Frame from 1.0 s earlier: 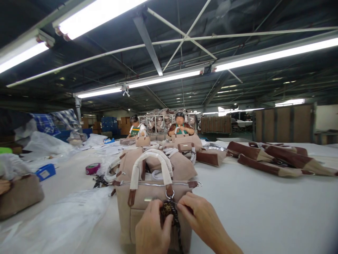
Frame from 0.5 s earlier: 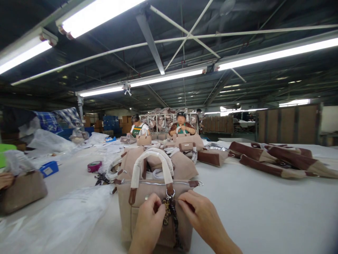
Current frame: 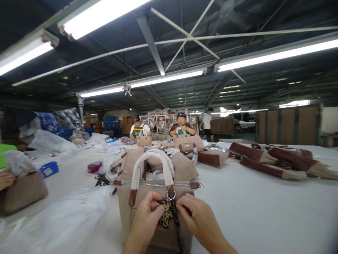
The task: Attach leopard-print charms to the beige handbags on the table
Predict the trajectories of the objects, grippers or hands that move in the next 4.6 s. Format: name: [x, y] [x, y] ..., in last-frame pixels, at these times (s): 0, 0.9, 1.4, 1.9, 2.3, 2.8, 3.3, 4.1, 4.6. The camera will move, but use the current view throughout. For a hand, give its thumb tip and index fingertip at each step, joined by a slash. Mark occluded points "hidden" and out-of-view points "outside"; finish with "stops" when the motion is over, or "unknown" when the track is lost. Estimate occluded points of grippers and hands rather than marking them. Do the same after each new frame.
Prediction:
leopard-print charm with ring and cord: [167, 214] [170, 212] [166, 211] [165, 213] [165, 213] [165, 213] [170, 222] [170, 215] [173, 223]
left hand: [167, 206]/[161, 202] [166, 203]/[169, 203] [160, 186]/[156, 188] unknown
right hand: [180, 204]/[179, 213] [177, 202]/[175, 210] [182, 198]/[180, 205] [176, 181]/[179, 180] [173, 184]/[177, 189] [180, 190]/[178, 196] [180, 192]/[179, 198] [176, 199]/[173, 208] [173, 203]/[174, 214]

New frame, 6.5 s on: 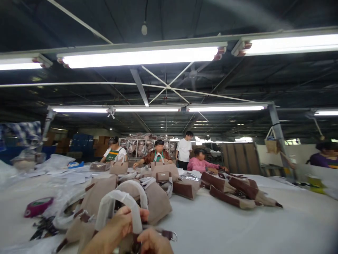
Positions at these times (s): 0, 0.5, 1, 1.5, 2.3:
beige handbag with wrapped handles: [123, 241] outside outside outside outside
left hand: [143, 212]/[139, 217] [147, 232]/[142, 232] [151, 231]/[144, 239] [144, 234]/[144, 239] [145, 238]/[144, 242]

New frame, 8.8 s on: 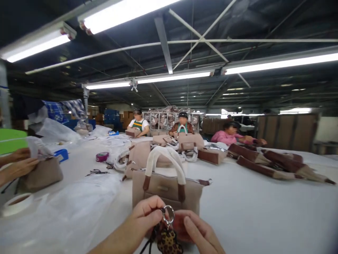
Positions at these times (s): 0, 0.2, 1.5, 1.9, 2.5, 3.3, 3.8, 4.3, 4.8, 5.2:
beige handbag with wrapped handles: [166, 195] [166, 195] [166, 195] [166, 195] [166, 195] [166, 195] [166, 194] [165, 194] [160, 200] [160, 202]
leopard-print charm with ring and cord: [167, 238] [182, 246] [193, 217] [190, 210] [187, 215] [185, 219] [185, 211] [185, 203] [184, 197] [185, 203]
left hand: [168, 212]/[166, 219] [182, 219]/[177, 226] [184, 198]/[180, 209] [181, 197]/[176, 210] [182, 204]/[178, 208] [179, 203]/[176, 212] [177, 182]/[175, 182] [185, 177]/[184, 176] [182, 180]/[183, 176] [180, 179]/[181, 176]

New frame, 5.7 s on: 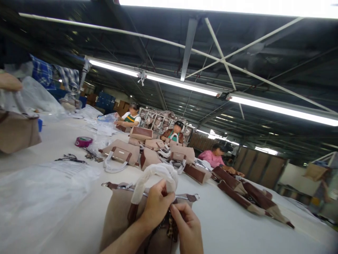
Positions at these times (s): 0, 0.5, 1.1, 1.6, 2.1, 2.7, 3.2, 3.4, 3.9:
leopard-print charm with ring and cord: [172, 224] [177, 221] [173, 229] [170, 223] [167, 221] [169, 223] [167, 223] [165, 225] [160, 216]
left hand: [172, 196]/[170, 197] [172, 195]/[171, 197] [173, 194]/[172, 191] stops
right hand: [172, 207]/[172, 216] [179, 204]/[177, 209] [170, 210]/[174, 215] [174, 211]/[178, 219] [175, 207]/[178, 221] [174, 216]/[174, 212] [175, 210]/[177, 224] [169, 209]/[172, 221] [163, 198]/[163, 213]

